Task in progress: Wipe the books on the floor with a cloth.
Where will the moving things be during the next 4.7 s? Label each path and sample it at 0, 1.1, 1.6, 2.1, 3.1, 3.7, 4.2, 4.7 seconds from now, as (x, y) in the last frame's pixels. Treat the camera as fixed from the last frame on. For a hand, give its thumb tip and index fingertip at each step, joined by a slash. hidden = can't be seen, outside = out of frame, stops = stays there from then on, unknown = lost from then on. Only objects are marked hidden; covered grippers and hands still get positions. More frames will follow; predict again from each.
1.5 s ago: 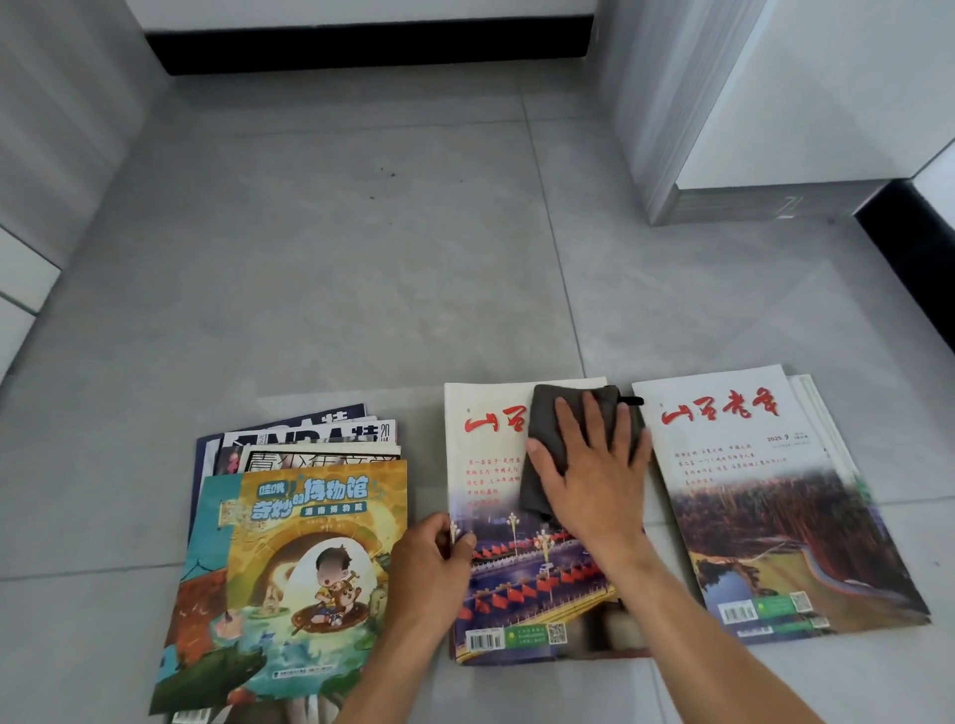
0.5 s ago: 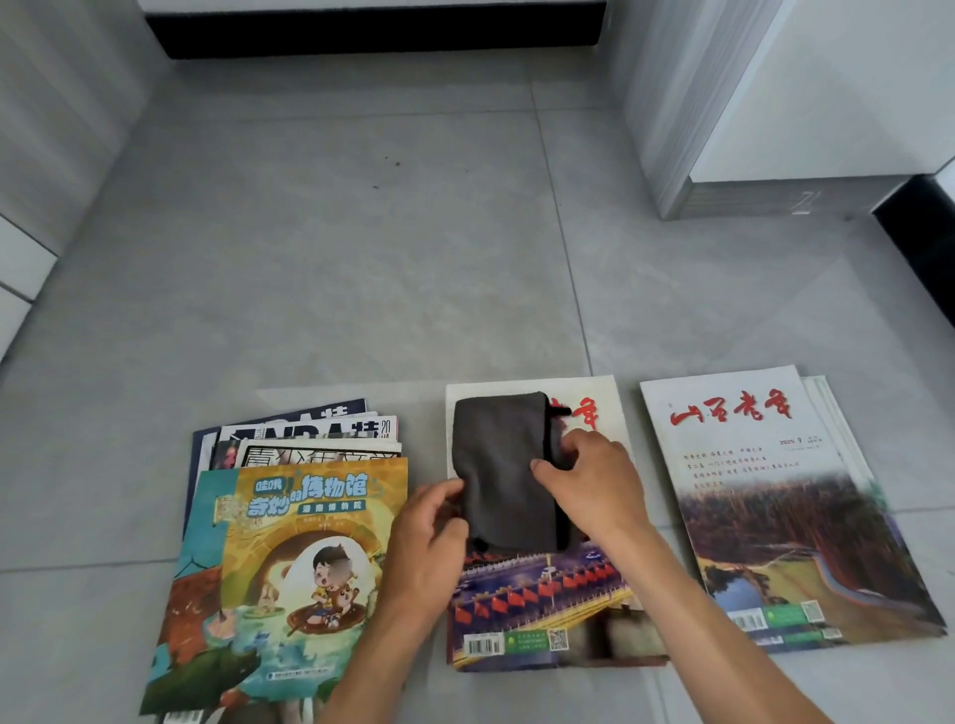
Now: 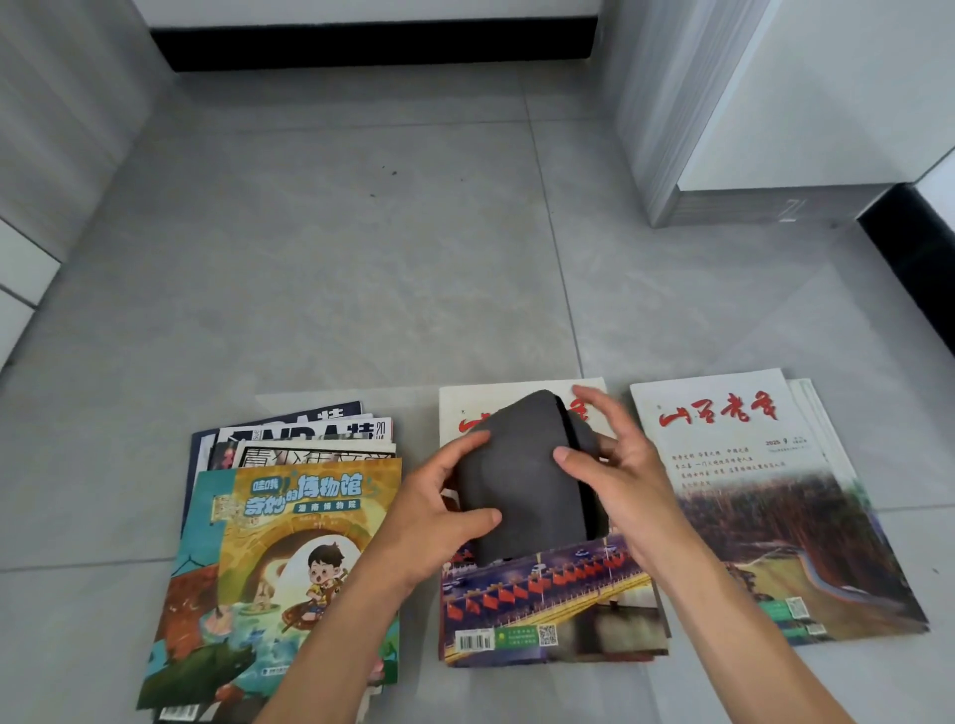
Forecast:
dark gray cloth: (525, 478) (492, 462) (503, 429) (523, 380) (502, 497) (481, 410) (518, 570) (612, 570)
left hand: (498, 511)/(497, 437) (478, 527)/(460, 488) (484, 535)/(476, 475) (484, 536)/(479, 483) (466, 514)/(466, 515) (463, 517)/(461, 514) stops
right hand: (547, 467)/(557, 401) (510, 521)/(496, 471) (529, 459)/(522, 415) (512, 419)/(515, 378) (527, 555)/(497, 509) (499, 449)/(477, 411) (565, 614)/(522, 568) (624, 635)/(601, 574)

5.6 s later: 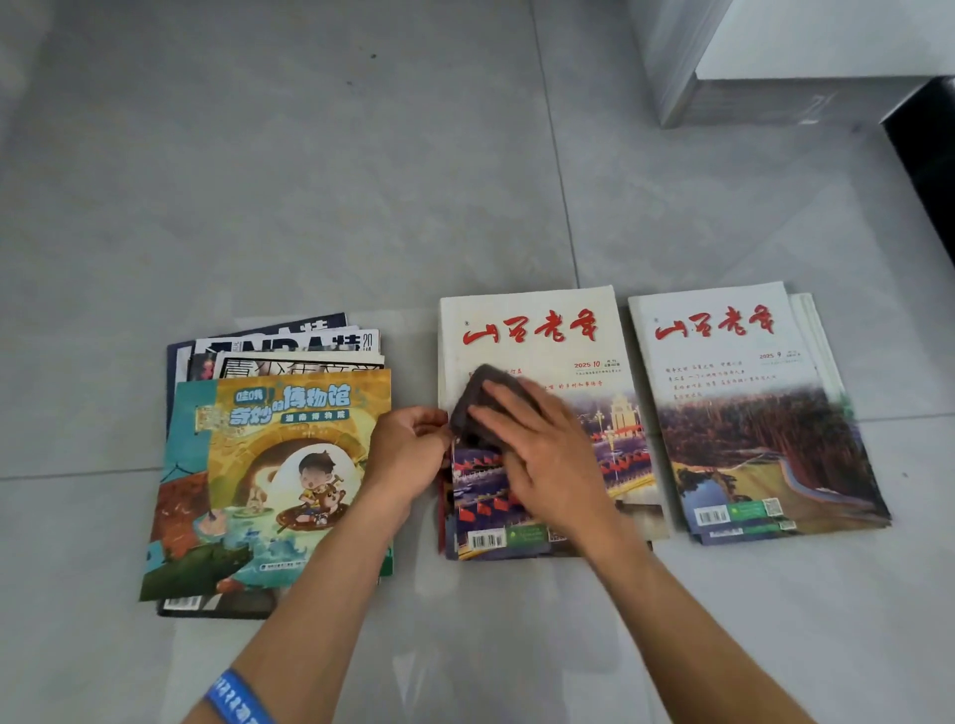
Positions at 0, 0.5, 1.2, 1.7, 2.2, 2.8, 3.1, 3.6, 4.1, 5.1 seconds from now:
dark gray cloth: (486, 402) (526, 303) (536, 496) (527, 426) (596, 506) (563, 484) (586, 501) (580, 469) (568, 409) (609, 405)
magazine with purple night scene and red flags cover: (545, 418) (537, 423) (548, 428) (602, 434) (550, 518) (537, 506) (517, 476) (524, 470) (572, 504) (544, 449)
left hand: (450, 427)/(454, 420) (451, 426)/(453, 419) (452, 428)/(458, 423) (498, 469)/(526, 450) (480, 389)/(486, 391) (490, 368)/(498, 379) (441, 342)/(450, 351) (439, 330)/(448, 335) (521, 359)/(531, 371) (486, 449)/(490, 446)
right hand: (523, 435)/(495, 394) (537, 349)/(522, 307) (527, 571)/(513, 493) (515, 453)/(525, 397) (563, 526)/(555, 465) (533, 475)/(545, 462) (556, 519)/(565, 503) (564, 498)/(570, 480) (532, 429)/(550, 396) (593, 434)/(602, 398)

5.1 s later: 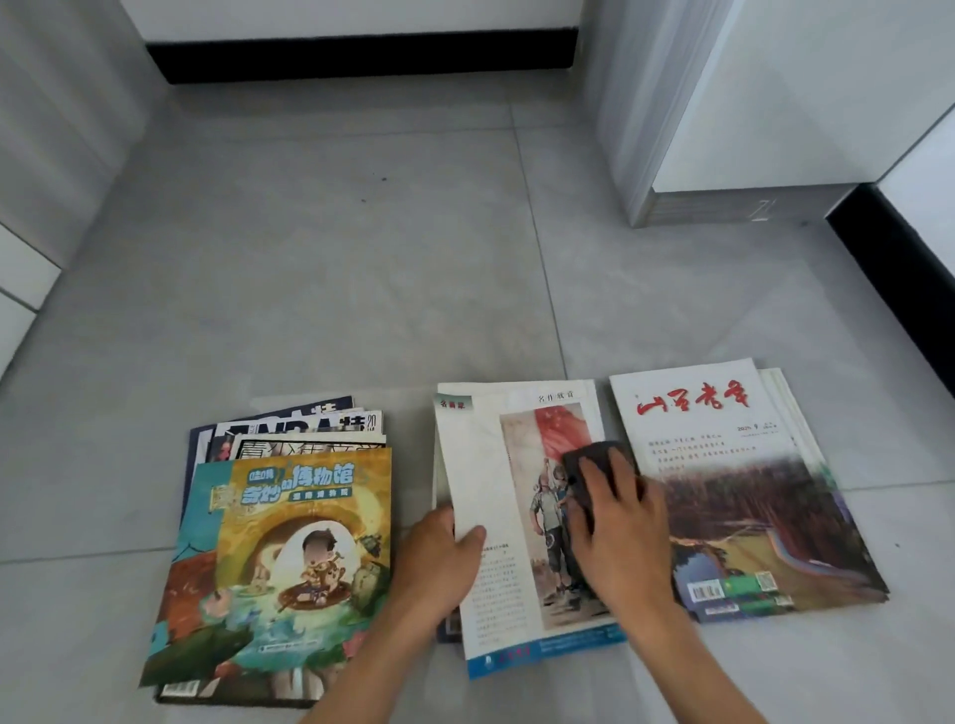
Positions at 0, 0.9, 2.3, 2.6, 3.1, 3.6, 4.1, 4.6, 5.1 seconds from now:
dark gray cloth: (595, 478) (543, 414) (553, 540) (546, 543) (494, 488) (596, 430) (658, 418) (552, 334) (613, 338)
magazine with purple night scene and red flags cover: (534, 522) (538, 518) (535, 518) (533, 515) (548, 517) (541, 506) (513, 463) (501, 479) (513, 483)
left hand: (479, 524)/(483, 520) (460, 509)/(457, 545) (449, 518)/(453, 544) (448, 519)/(453, 544) (476, 501)/(489, 479) (462, 448)/(461, 419) (456, 443)/(452, 419) (469, 432)/(482, 434) (463, 448)/(472, 436)
right hand: (581, 507)/(588, 471) (509, 453)/(519, 412) (524, 613)/(522, 548) (549, 599)/(539, 540) (487, 469)/(494, 429) (548, 477)/(549, 411) (635, 428)/(648, 371) (588, 388)/(567, 305) (637, 383)/(625, 303)

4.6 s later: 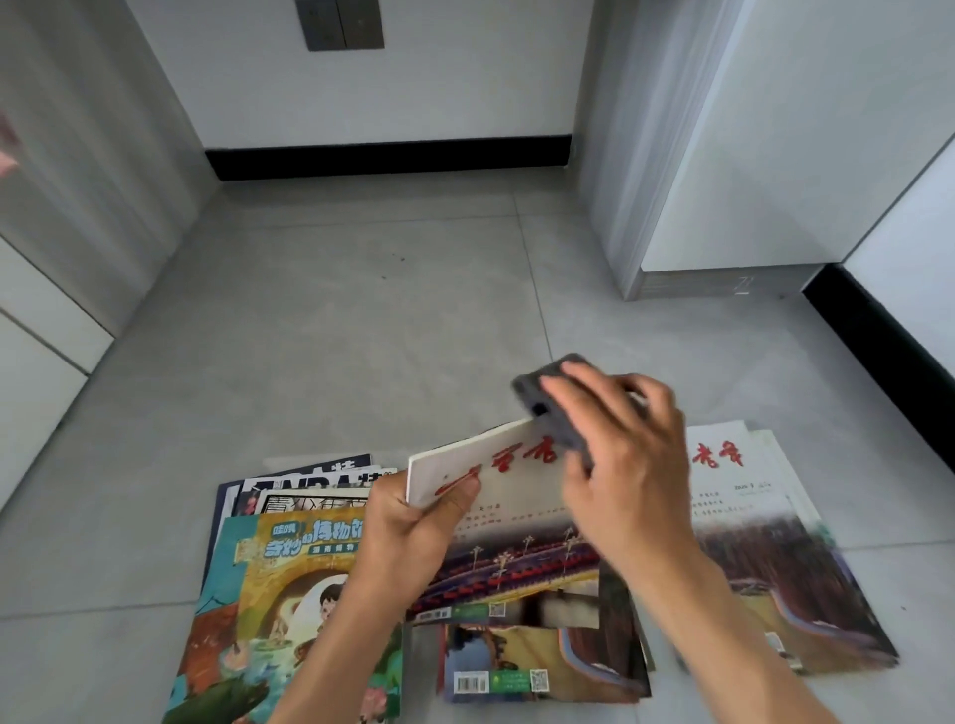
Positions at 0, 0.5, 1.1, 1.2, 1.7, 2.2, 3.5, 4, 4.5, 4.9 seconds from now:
dark gray cloth: (552, 399) (604, 402) (663, 460) (663, 465) (560, 463) (557, 462) (551, 473) (590, 511) (774, 627) (770, 694)
magazine with purple night scene and red flags cover: (510, 525) (521, 530) (538, 528) (565, 549) (552, 588) (541, 578) (529, 618) (493, 600) (641, 488) (739, 532)
left hand: (482, 484)/(493, 484) (477, 498)/(485, 486) (454, 545)/(457, 517) (472, 563)/(479, 538) (507, 517)/(511, 519) (496, 519)/(503, 522) (525, 538)/(539, 534) (496, 537)/(512, 532) (499, 493)/(498, 453) (488, 584)/(458, 541)
right hand: (584, 445)/(564, 375) (628, 441)/(612, 373) (619, 466)/(613, 419) (620, 475)/(606, 426) (592, 492)/(557, 426) (580, 487)/(550, 423) (562, 508)/(530, 440) (580, 540)/(564, 469) (746, 572)/(755, 555) (786, 659)/(818, 669)

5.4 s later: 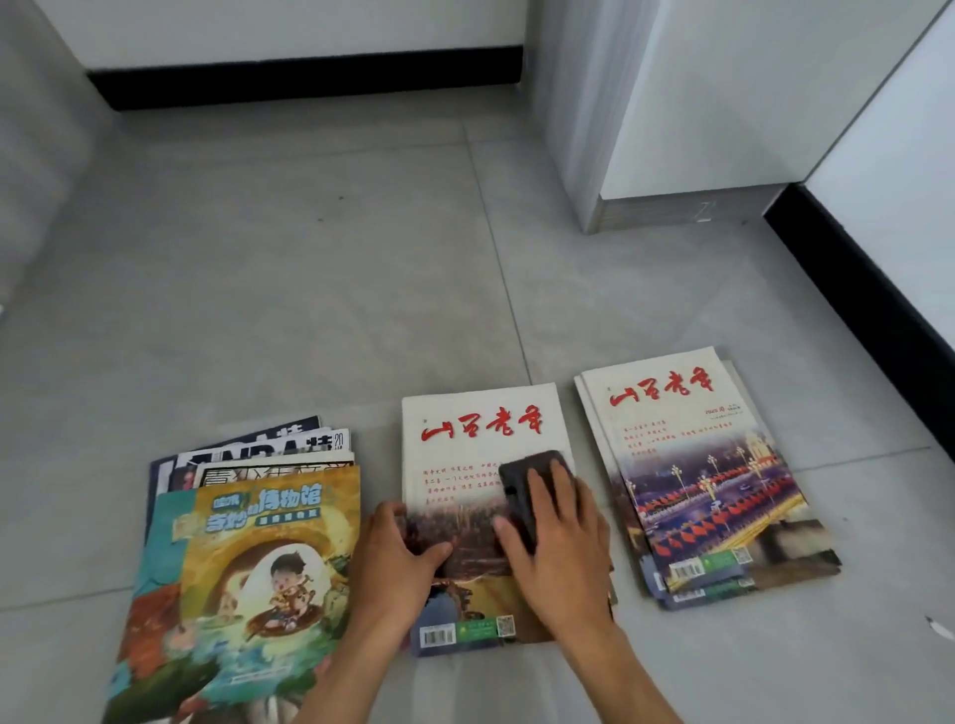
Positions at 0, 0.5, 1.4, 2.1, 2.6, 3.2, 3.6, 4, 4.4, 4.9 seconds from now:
dark gray cloth: (533, 490) (504, 450) (408, 429) (536, 395) (495, 417) (447, 546) (434, 582) (441, 495) (447, 418) (547, 463)
left hand: (455, 544)/(416, 515) (417, 528)/(428, 540) (427, 540)/(419, 537) (425, 537)/(416, 538) (425, 540)/(416, 537) (412, 542)/(417, 531) (408, 530)/(418, 534) (379, 496)/(418, 532) (407, 505)/(422, 532) (429, 531)/(421, 538)
right hand: (514, 516)/(538, 479) (480, 493)/(486, 457) (411, 463)/(400, 429) (502, 427)/(508, 391) (485, 452)/(489, 412) (455, 605)/(433, 559) (440, 652)/(415, 601) (455, 543)/(435, 501) (448, 451)/(442, 417) (549, 507)/(544, 472)

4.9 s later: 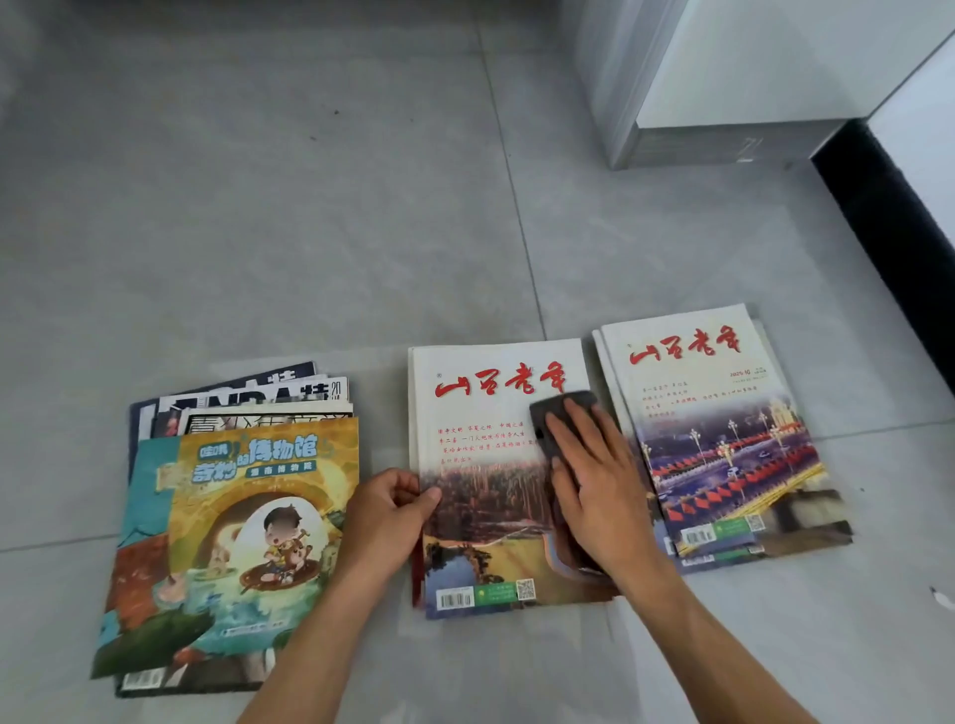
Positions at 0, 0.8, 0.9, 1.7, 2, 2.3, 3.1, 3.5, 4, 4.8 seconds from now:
dark gray cloth: (564, 425) (460, 518) (474, 477) (501, 475) (533, 492) (597, 552) (527, 463) (568, 508) (656, 469) (486, 434)
magazine with autumn forest and road cover: (515, 475) (525, 477) (523, 473) (554, 457) (560, 459) (513, 524) (522, 560) (496, 546) (545, 511) (519, 496)
left hand: (435, 490)/(426, 497) (437, 493)/(431, 498) (434, 493)/(430, 498) (483, 487)/(485, 480) (470, 480)/(478, 447) (447, 425)/(437, 407) (446, 410)/(448, 422) (444, 397)/(442, 412) (429, 462)/(430, 435) (445, 508)/(444, 518)
right hand: (565, 471)/(559, 434) (474, 574)/(447, 520) (489, 523)/(467, 479) (473, 489)/(490, 419) (519, 502)/(503, 435) (561, 574)/(542, 497) (496, 458)/(483, 412) (527, 520)/(518, 469) (614, 459)/(622, 406) (478, 487)/(466, 439)

